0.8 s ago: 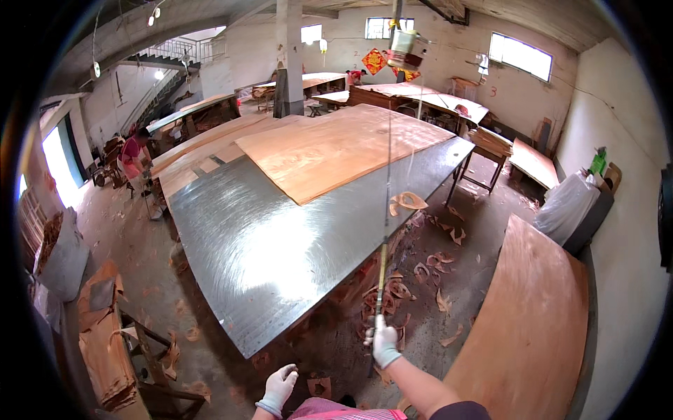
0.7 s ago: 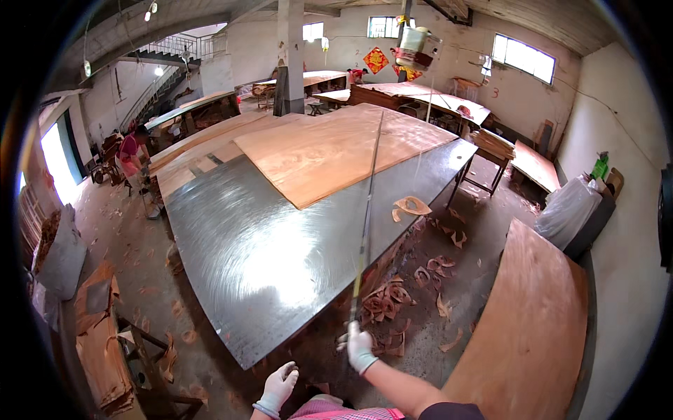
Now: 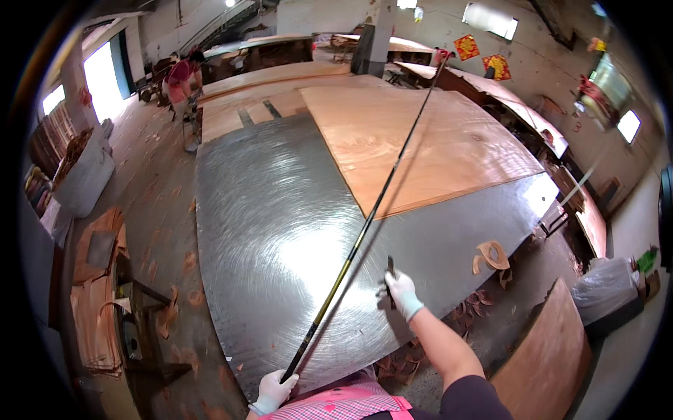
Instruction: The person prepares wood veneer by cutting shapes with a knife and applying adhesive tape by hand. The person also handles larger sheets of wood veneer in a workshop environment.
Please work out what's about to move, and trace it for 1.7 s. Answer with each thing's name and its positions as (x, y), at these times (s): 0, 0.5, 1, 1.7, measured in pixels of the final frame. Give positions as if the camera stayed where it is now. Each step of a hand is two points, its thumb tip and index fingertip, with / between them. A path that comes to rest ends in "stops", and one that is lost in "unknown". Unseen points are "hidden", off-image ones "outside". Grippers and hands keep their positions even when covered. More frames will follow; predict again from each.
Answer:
long black and yellow rod: (370, 218) (323, 201) (316, 191) (343, 208)
small dark knife: (391, 277) (376, 214) (375, 191) (442, 321)
large wood veneer sheet: (415, 142) (413, 144) (413, 138) (423, 180)
left hand: (297, 378)/(294, 385) (304, 358)/(303, 364) (307, 349)/(309, 357) (287, 349)/(285, 353)
right hand: (386, 274)/(382, 275) (374, 217)/(380, 203) (367, 190)/(365, 193) (430, 323)/(426, 320)

